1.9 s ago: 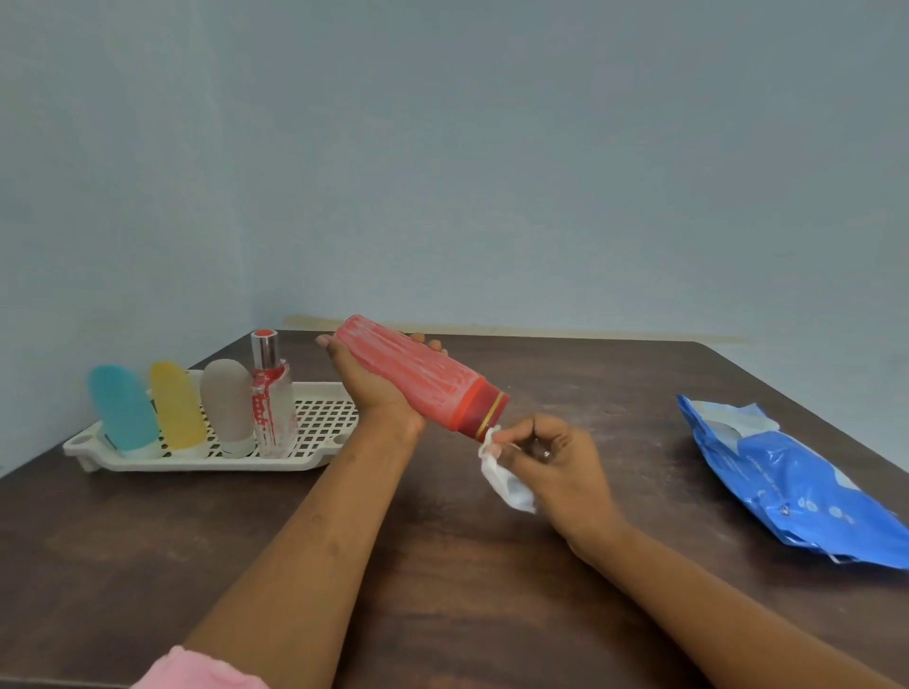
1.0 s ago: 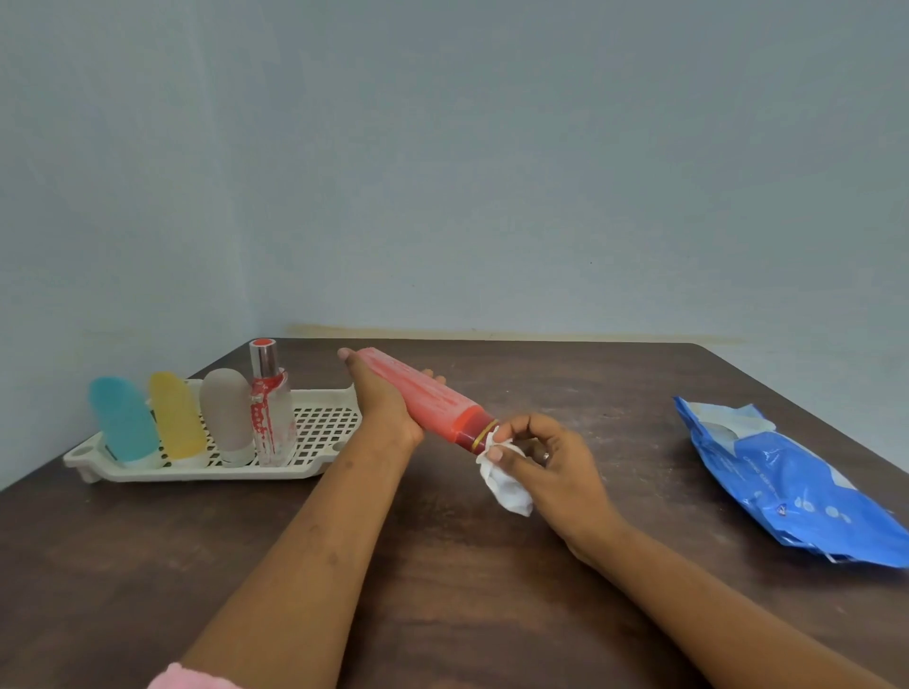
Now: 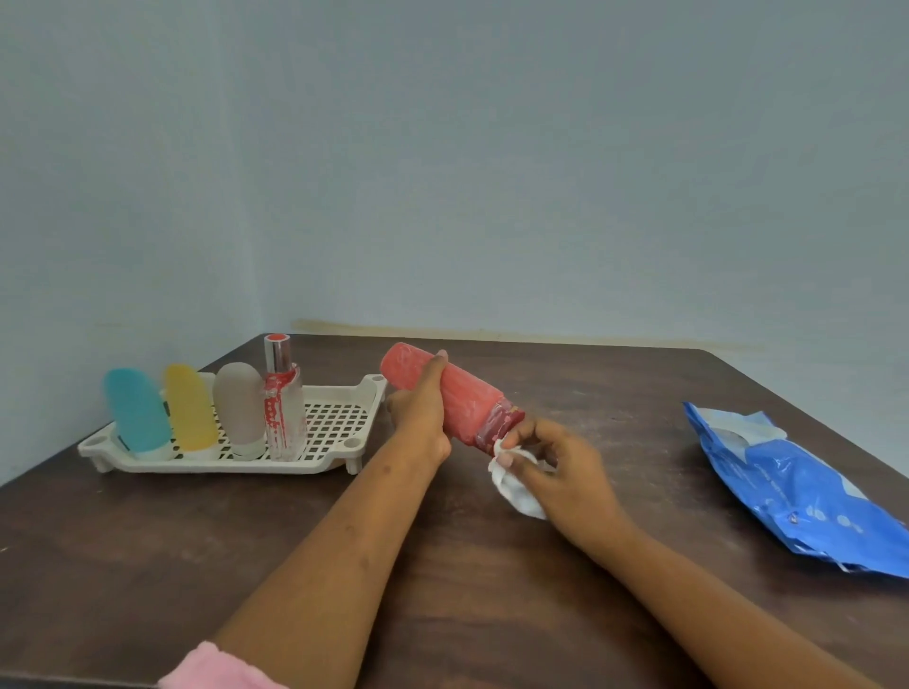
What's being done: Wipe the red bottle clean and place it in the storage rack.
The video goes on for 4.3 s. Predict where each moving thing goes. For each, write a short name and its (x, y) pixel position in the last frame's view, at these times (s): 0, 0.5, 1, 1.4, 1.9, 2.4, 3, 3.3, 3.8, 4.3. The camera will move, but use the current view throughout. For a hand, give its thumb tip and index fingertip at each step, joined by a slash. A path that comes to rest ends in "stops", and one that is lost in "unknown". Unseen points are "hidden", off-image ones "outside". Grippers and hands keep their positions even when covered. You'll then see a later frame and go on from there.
red bottle: (453, 395) (468, 403) (456, 396) (453, 388) (457, 398) (455, 384) (457, 382) (446, 382) (475, 395) (429, 399)
white wet wipe: (516, 483) (535, 449) (475, 448) (480, 430) (521, 446) (524, 450) (528, 446) (543, 430) (534, 439) (500, 437)
left hand: (450, 352)/(427, 376) (475, 358)/(439, 375) (451, 356)/(417, 384) (443, 351)/(415, 381) (449, 354)/(416, 379) (447, 338)/(420, 365) (449, 335)/(424, 358) (440, 338)/(408, 344) (492, 355)/(452, 332) (419, 354)/(393, 382)
right hand: (500, 450)/(501, 451) (531, 432)/(518, 415) (485, 480)/(465, 483) (496, 466)/(473, 455) (491, 458)/(511, 402) (516, 426)/(487, 445) (518, 416)/(493, 425) (535, 414)/(528, 417) (537, 421)/(526, 423) (509, 442)/(489, 415)

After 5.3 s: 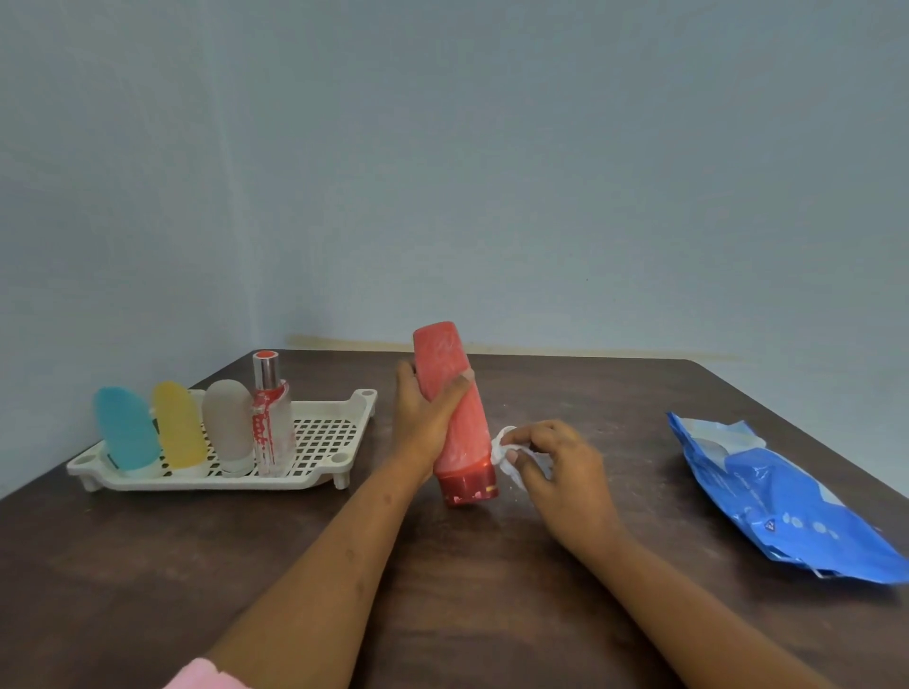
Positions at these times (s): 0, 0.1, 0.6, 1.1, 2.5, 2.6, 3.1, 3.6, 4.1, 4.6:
red bottle: (454, 413) (459, 415) (467, 427) (443, 432) (431, 425) stops
white wet wipe: (507, 453) (506, 459) (504, 459) (483, 471) (475, 441) (481, 425) (482, 450) (466, 447) (471, 444) (474, 444)
left hand: (468, 369)/(437, 358) (477, 371)/(445, 353) (498, 380)/(468, 369) (483, 389)/(471, 366) (407, 354)/(445, 370) (409, 353)/(445, 369) stops
right hand: (512, 449)/(501, 442) (509, 454)/(499, 448) (508, 453)/(491, 438) (504, 469)/(468, 448) (485, 443)/(473, 424) (502, 423)/(479, 397) (503, 446)/(476, 459) (470, 453)/(455, 439) (470, 443)/(463, 425) (470, 442)/(463, 425)

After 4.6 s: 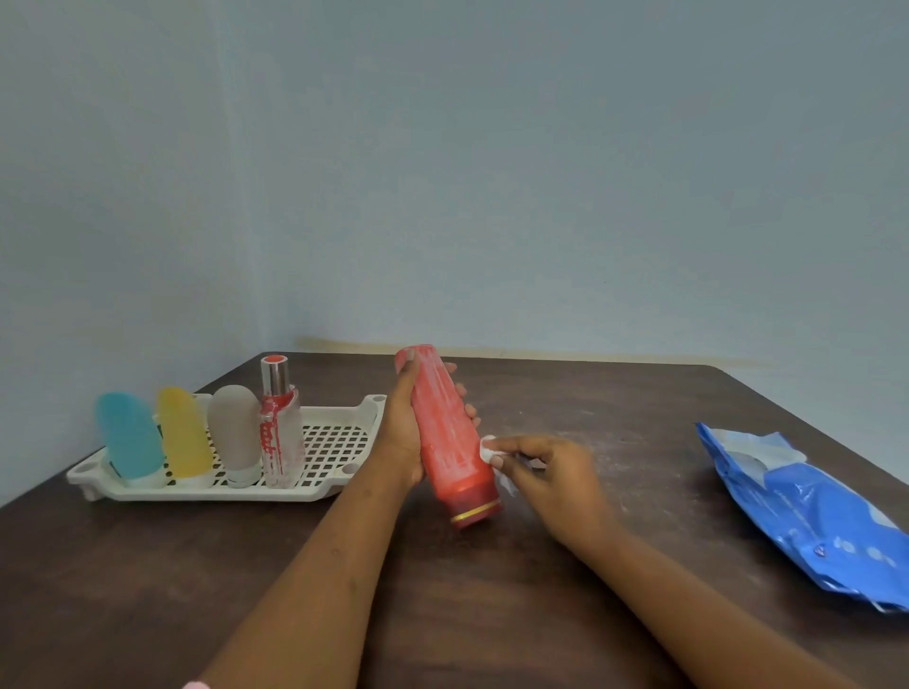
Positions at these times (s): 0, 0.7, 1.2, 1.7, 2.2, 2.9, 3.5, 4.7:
white wet wipe: (493, 457) (485, 446) (476, 459) (455, 470) (464, 446) (450, 466) (501, 445) (504, 466)
left hand: (423, 352)/(460, 372) (426, 349)/(464, 371) (428, 347)/(466, 374) (417, 347)/(458, 377) (432, 339)/(465, 374) (417, 348)/(462, 377) (427, 345)/(481, 366) (422, 351)/(469, 380)
right hand: (490, 455)/(481, 436) (491, 456)/(478, 437) (477, 468)/(466, 449) (467, 484)/(445, 476) (481, 463)/(458, 435) (473, 501)/(443, 480) (508, 454)/(489, 430) (499, 460)/(489, 445)

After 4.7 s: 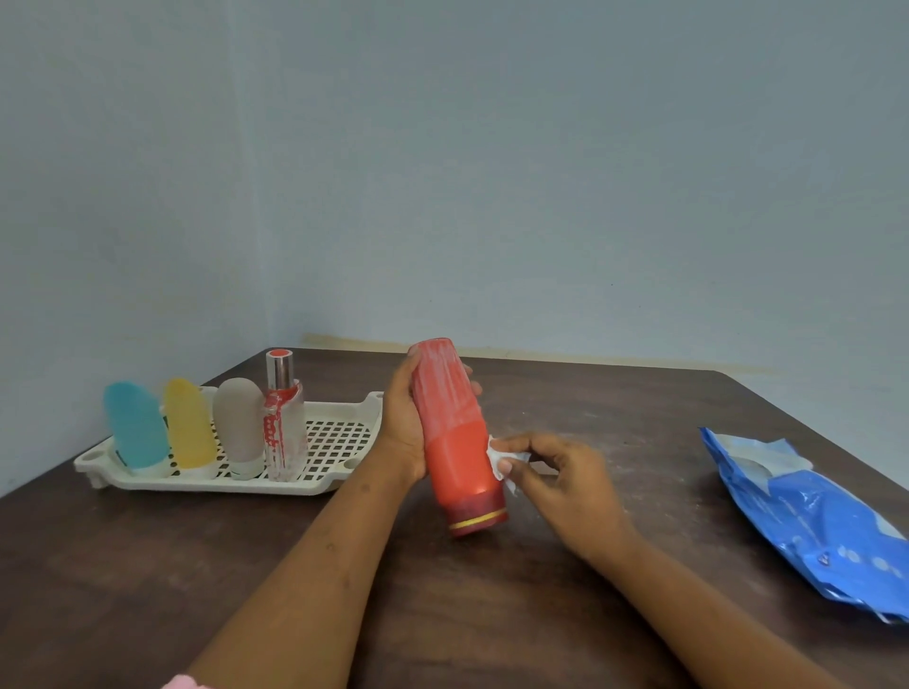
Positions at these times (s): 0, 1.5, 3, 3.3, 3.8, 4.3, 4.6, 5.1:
red bottle: (456, 432) (490, 445) (495, 437) (492, 434) (500, 440) (512, 449) (515, 468) (495, 474)
white wet wipe: (506, 463) (511, 432) (521, 424) (485, 426) (523, 415) (533, 403) (547, 392) (529, 411)
left hand: (426, 348)/(473, 377) (454, 362)/(503, 390) (450, 357)/(508, 382) (448, 357)/(509, 376) (449, 355)/(514, 374) (465, 356)/(536, 368) (493, 366)/(555, 414) (489, 369)/(555, 425)
right hand: (501, 457)/(491, 442) (515, 434)/(498, 419) (523, 427)/(509, 405) (499, 445)/(477, 424) (533, 419)/(512, 396) (549, 411)/(528, 383) (556, 402)/(544, 374) (541, 427)/(524, 397)

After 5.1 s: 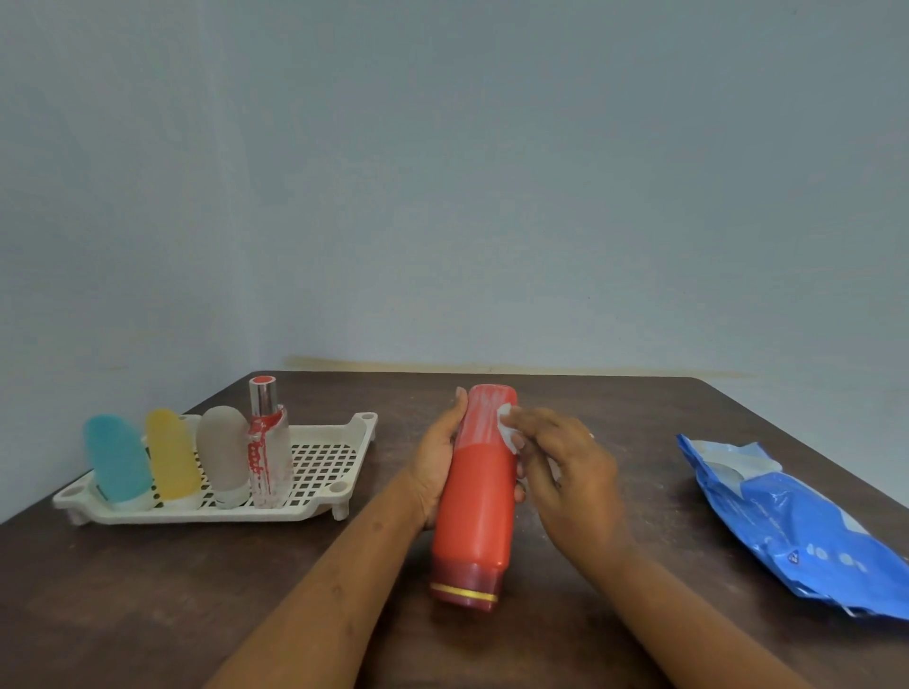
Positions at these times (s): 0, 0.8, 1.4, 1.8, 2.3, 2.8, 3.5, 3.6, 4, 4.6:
red bottle: (479, 490) (476, 508) (451, 525) (461, 528) (452, 534) (463, 528) (451, 524) (455, 525) (458, 534) (468, 534)
white wet wipe: (508, 428) (534, 423) (469, 479) (515, 447) (460, 495) (517, 447) (493, 461) (510, 452) (505, 452) (523, 446)
left hand: (469, 387)/(535, 439) (471, 381)/(539, 471) (466, 392)/(484, 494) (471, 396)/(478, 492) (480, 392)/(497, 492) (483, 403)/(493, 512) (472, 398)/(493, 515) (472, 400)/(503, 518) (482, 403)/(488, 511) (505, 408)/(518, 526)
right hand: (522, 442)/(504, 414) (545, 432)/(526, 404) (491, 489)/(459, 472) (526, 449)/(504, 435) (474, 494)/(451, 493) (524, 438)/(508, 440) (500, 470)/(485, 466) (514, 458)/(499, 453) (509, 451)/(493, 441) (529, 432)/(513, 443)

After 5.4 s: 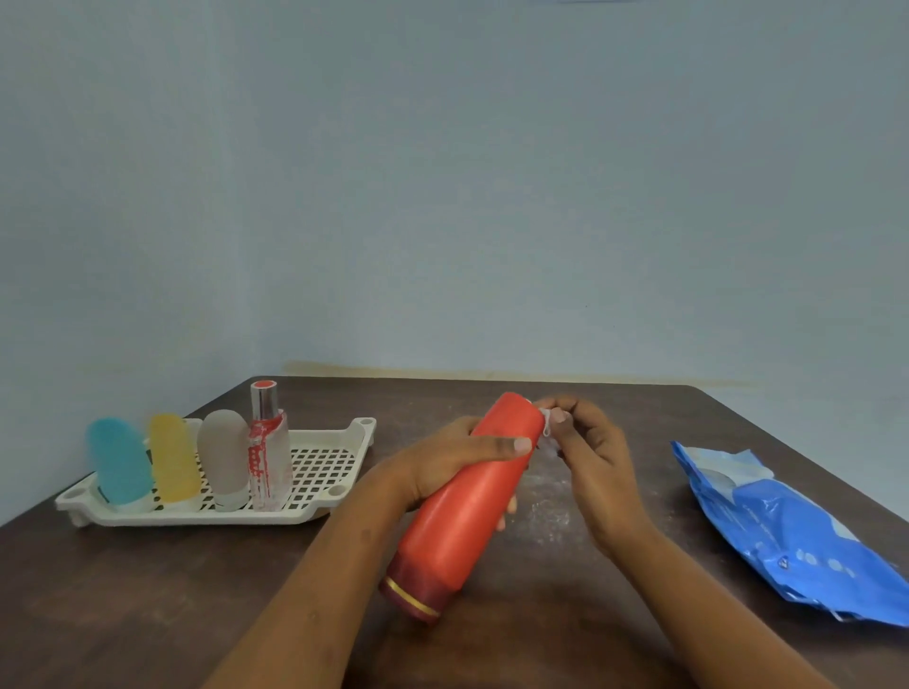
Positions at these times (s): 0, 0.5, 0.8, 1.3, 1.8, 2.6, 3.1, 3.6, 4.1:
red bottle: (467, 501) (508, 430) (492, 438) (487, 440) (480, 436) (479, 440) (489, 446) (488, 441) (484, 439)
white wet wipe: (548, 420) (568, 397) (520, 419) (524, 428) (504, 434) (507, 441) (539, 433) (553, 421) (523, 423)
left hand: (531, 449)/(528, 455) (553, 461)/(525, 402) (530, 455)/(505, 403) (519, 455)/(503, 405) (505, 445)/(492, 404) (505, 449)/(494, 408) (513, 460)/(502, 414) (509, 455)/(496, 410) (507, 453)/(493, 408)
right hand: (550, 409)/(533, 414) (583, 397)/(575, 371) (530, 428)/(517, 407) (536, 434)/(520, 423) (513, 451)/(507, 436) (498, 458)/(512, 442) (534, 431)/(535, 416) (559, 422)/(558, 407) (526, 437)/(516, 423)

